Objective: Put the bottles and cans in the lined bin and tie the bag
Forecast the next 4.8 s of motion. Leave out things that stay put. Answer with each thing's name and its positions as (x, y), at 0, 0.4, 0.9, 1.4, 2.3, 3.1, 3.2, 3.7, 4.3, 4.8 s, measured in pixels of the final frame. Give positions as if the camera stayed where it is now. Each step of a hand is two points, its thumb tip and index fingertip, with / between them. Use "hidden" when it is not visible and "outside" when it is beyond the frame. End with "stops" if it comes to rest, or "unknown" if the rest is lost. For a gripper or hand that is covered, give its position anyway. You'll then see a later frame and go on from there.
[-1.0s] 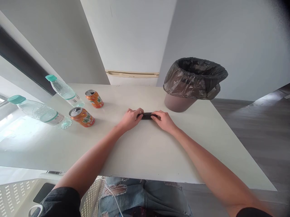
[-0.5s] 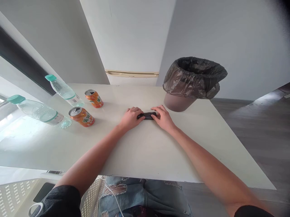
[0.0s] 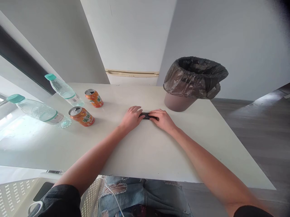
folded black trash bag: (147, 116) (148, 116) (148, 116) (148, 116) (147, 116) (146, 116) (146, 116) (159, 115) (209, 135) (218, 144)
left hand: (145, 116)/(145, 112) (152, 125)/(148, 111) (152, 126)/(148, 112) (152, 126)/(148, 112) (151, 125)/(147, 111) (135, 109)/(139, 109) (135, 109)/(139, 109) (134, 109)/(138, 110) (137, 110)/(138, 112) (139, 109)/(139, 112)
right hand: (151, 118)/(147, 116) (148, 121)/(146, 109) (147, 121)/(147, 111) (147, 121)/(146, 111) (147, 121)/(146, 111) (152, 119)/(150, 109) (152, 119)/(150, 110) (161, 121)/(165, 117) (205, 140)/(216, 135) (225, 137)/(239, 131)

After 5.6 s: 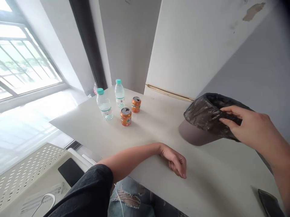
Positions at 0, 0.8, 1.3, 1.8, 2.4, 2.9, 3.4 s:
mauve plastic bin: (202, 125) (174, 126) stops
translucent black bin liner: (212, 116) (182, 114) stops
clear bottle with teal cap: (105, 105) (105, 105) (109, 71) (215, 79) (178, 104) stops
clear bottle with teal cap: (120, 95) (120, 95) (120, 95) (120, 95) (120, 95) (118, 97) (150, 55)
left hand: (183, 181)/(172, 163) (182, 180)/(171, 165) (182, 179)/(170, 164) (188, 177)/(172, 161) (187, 177)/(173, 162) unknown
right hand: (222, 119)/(220, 112) (102, 97)/(102, 88) (105, 50)/(113, 52) (243, 59)/(243, 61) (175, 83)/(173, 79) (114, 81)/(113, 77) (164, 36)/(161, 24)

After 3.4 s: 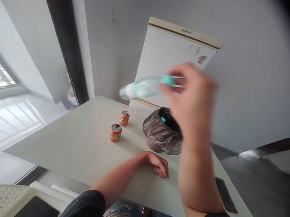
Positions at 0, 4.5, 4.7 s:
translucent black bin liner: (164, 130) (164, 131) (167, 125)
left hand: (171, 179)/(161, 168) (146, 127)/(140, 132) (142, 115)/(140, 118)
right hand: (160, 86)/(159, 79) (195, 135)/(195, 117) (198, 128)/(191, 123)

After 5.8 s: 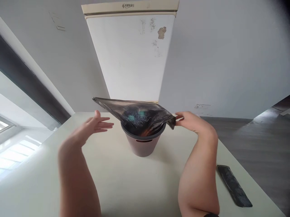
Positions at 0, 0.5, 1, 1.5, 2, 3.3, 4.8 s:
translucent black bin liner: (140, 117) (141, 112) (143, 113) (143, 112) (142, 113) (143, 118) (142, 118)
left hand: (102, 112)/(108, 120) (103, 98)/(106, 99) (96, 99)/(95, 102) (109, 111)/(113, 108) (83, 97)/(100, 113) (139, 111)/(139, 109) (131, 109)/(132, 106)
right hand: (173, 124)/(172, 118) (170, 111)/(167, 110) (192, 103)/(192, 101) (165, 113)/(162, 106) (175, 94)/(163, 99) (144, 121)/(146, 112) (154, 114)/(158, 121)

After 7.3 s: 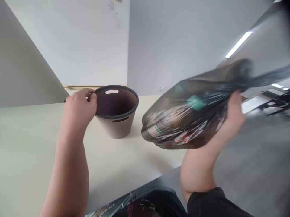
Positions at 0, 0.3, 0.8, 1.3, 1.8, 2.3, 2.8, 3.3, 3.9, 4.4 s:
folded black trash bag: (181, 138) (181, 138) (181, 138) (193, 135) (205, 126) (107, 97) (97, 87) (99, 81) (107, 80) (108, 78)
mauve plastic bin: (116, 115) (116, 115) (116, 114) (116, 115) (117, 115) (110, 122) stops
translucent black bin liner: (188, 113) (176, 137) (170, 136) stops
left hand: (94, 96)/(97, 93) (97, 97)/(98, 92) (97, 98)/(97, 92) (97, 97)/(98, 94) (99, 98)/(98, 92) (115, 97)/(109, 105) (71, 73)/(78, 99) (80, 81)/(81, 98) (86, 86)/(87, 90) (8, 78)/(21, 77)
right hand: (225, 99)/(209, 98) (190, 114)/(185, 115) (181, 125)/(181, 121) (191, 139)/(191, 139) (202, 123)/(201, 124) (125, 93)/(122, 86) (118, 76)/(119, 87) (119, 75)/(118, 82) (113, 76)/(116, 73) (146, 70)/(146, 70)

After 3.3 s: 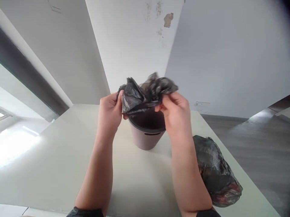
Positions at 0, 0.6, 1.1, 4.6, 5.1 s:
folded black trash bag: (145, 96) (153, 97) (152, 94) (173, 134) hidden
left hand: (131, 95)/(127, 108) (135, 101)/(133, 102) (94, 91)/(99, 90) (182, 191)/(172, 186) (89, 134)/(90, 125)
right hand: (163, 92)/(160, 97) (161, 95)/(161, 91) (193, 88)/(194, 88) unknown

